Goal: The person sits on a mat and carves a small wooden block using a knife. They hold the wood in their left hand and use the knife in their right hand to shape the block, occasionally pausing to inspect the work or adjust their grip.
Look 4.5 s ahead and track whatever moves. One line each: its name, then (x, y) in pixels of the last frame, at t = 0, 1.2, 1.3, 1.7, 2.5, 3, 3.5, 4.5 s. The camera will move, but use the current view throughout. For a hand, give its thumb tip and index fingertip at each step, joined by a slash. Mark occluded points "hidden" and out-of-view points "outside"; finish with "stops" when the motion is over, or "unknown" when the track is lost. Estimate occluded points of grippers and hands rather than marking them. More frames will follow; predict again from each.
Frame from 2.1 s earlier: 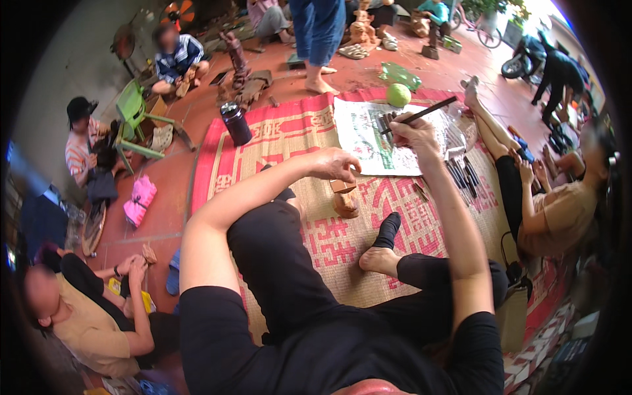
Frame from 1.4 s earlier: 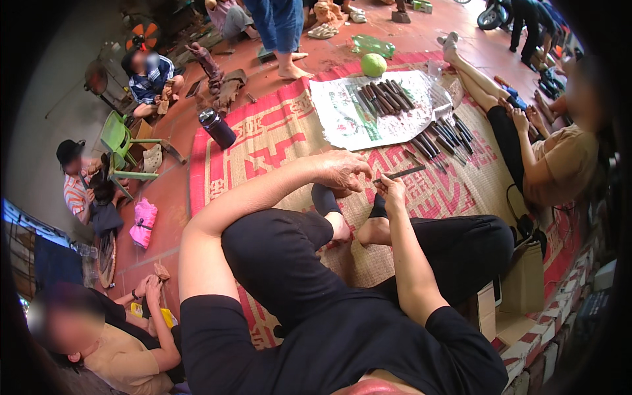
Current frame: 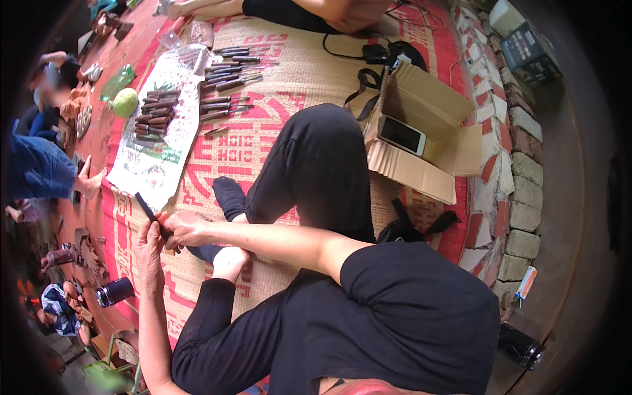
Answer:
flat dark carving knife: (156, 221) (162, 231) (161, 232) (160, 235) (160, 237) (159, 239) (155, 238) (158, 253)
left hand: (157, 224)/(161, 215) (164, 228)/(170, 229) (163, 229)/(169, 229) (162, 230)/(166, 232) (160, 234)/(166, 236) (159, 237)/(164, 237) (154, 234)/(157, 228) (156, 252)/(159, 246)
right hand: (169, 249)/(170, 244) (396, 130)/(394, 129) (396, 130)/(393, 129) (413, 102)/(403, 93) (397, 84)/(388, 72) (392, 86)/(383, 77) (324, 63)/(307, 55) (169, 271)/(170, 269)

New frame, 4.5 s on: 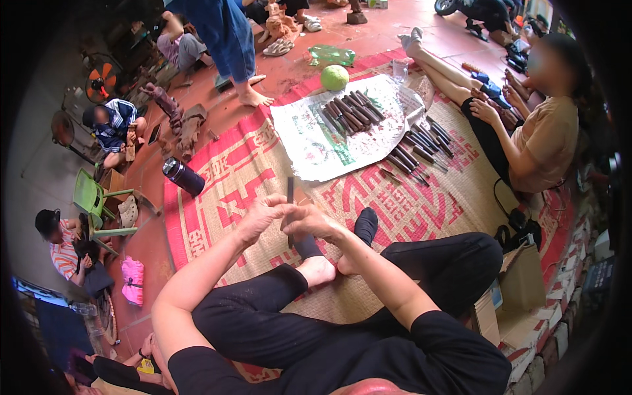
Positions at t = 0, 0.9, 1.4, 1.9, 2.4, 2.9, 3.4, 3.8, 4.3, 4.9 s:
flat dark carving knife: (290, 209) (355, 194) (347, 202) (345, 203) (351, 203) (346, 202) (349, 204) (355, 204) (348, 204) (349, 203)
small wooden carving with square base: hidden (314, 214) (303, 221) stops
left hand: (292, 207)/(295, 205) (305, 227)/(310, 189) (288, 245)/(293, 216) (290, 240)/(293, 212) (289, 239)/(292, 212) (288, 240)/(290, 213) stops
right hand: (283, 229)/(285, 228) (342, 202)/(343, 200) (331, 211)/(333, 209) (329, 211)/(331, 213) (333, 207)/(337, 208) stops

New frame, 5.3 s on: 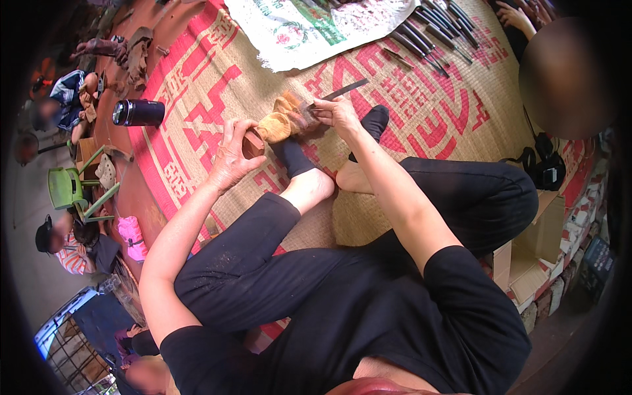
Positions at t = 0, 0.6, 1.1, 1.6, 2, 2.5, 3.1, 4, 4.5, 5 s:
flat dark carving knife: (338, 94) (344, 92) (335, 92) (343, 87) (336, 88) (345, 87) (333, 87) (346, 85) (352, 79) (348, 74)
small wooden carving with square base: (275, 125) (277, 125) (278, 125) (278, 125) (279, 125) (279, 125) (280, 125) (282, 125) (286, 125) (293, 124)
right hand: (319, 100)/(322, 101) (321, 97)/(324, 98) (315, 98)/(319, 100) (317, 94)/(319, 97) (312, 100)/(317, 102) (318, 96)/(324, 98) (309, 102)/(316, 102) (316, 95)/(321, 96) (328, 90)/(324, 92) (328, 84)/(328, 84)

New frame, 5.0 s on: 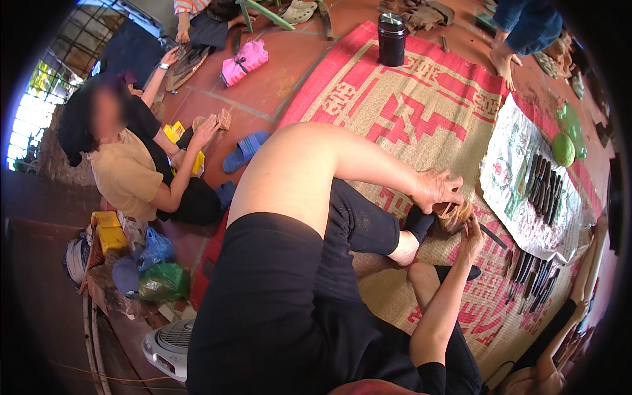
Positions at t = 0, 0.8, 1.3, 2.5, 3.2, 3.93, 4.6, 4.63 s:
flat dark carving knife: (488, 232) (487, 234) (485, 228) (494, 231) (488, 218) (495, 238) (569, 311) (570, 321)
small wooden carving with square base: (450, 211) (452, 212) (452, 214) (454, 211) (454, 212) (454, 213) (460, 224) (460, 224)
left hand: (427, 209)/(458, 204) (427, 209)/(459, 205) (426, 209)/(458, 206) (423, 202)/(456, 202) (422, 203)/(456, 207) (423, 202)/(456, 202) (450, 211)/(478, 206) (450, 209)/(479, 205)
right hand: (476, 219)/(475, 218) (477, 217)/(476, 218) (473, 216)/(472, 216) (475, 210)/(473, 214) (470, 207)/(469, 209) (477, 221)/(476, 225) (540, 287)/(542, 285) (542, 296)/(544, 294)

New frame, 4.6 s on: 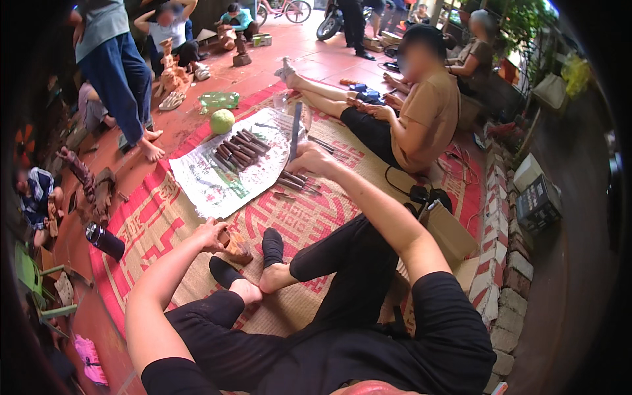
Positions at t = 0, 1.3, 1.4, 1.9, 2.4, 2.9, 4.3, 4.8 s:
flat dark carving knife: (294, 136) (278, 231) stops
left hand: (223, 252)/(227, 225) (219, 200)/(219, 189) (214, 199)/(214, 190) (188, 119)/(202, 126) (239, 123)/(240, 118) (242, 151)/(255, 148) (172, 140)/(177, 133) (267, 211)/(283, 189)
right hand: (290, 168)/(290, 165) (295, 245)/(296, 241) (292, 245)/(294, 241) (330, 13)/outside (287, 178)/(283, 187) (286, 129)/(268, 121) (244, 161)/(244, 156) (242, 183)/(243, 180)

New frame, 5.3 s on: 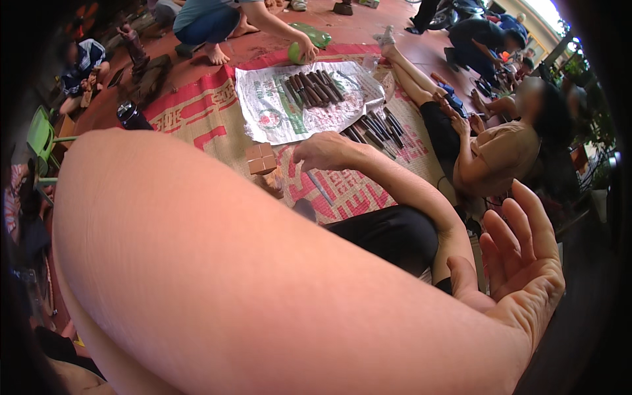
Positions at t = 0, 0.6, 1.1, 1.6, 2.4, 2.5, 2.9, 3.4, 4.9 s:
left hand: (420, 284)/(440, 270) (390, 283)/(407, 266) (414, 295)/(429, 278) (240, 155)/(263, 129) (244, 187)/(263, 168) (242, 185)/(262, 167) (227, 195)/(246, 169) (225, 199)/(240, 172) unknown
right hand: (300, 176)/(296, 170) (301, 176)/(291, 167) (292, 183)/(285, 175) (292, 173)/(290, 166) (290, 131)/(283, 120) (291, 135)/(285, 126) (302, 160)/(296, 153) (321, 175)/(313, 168) (323, 175)/(315, 168)

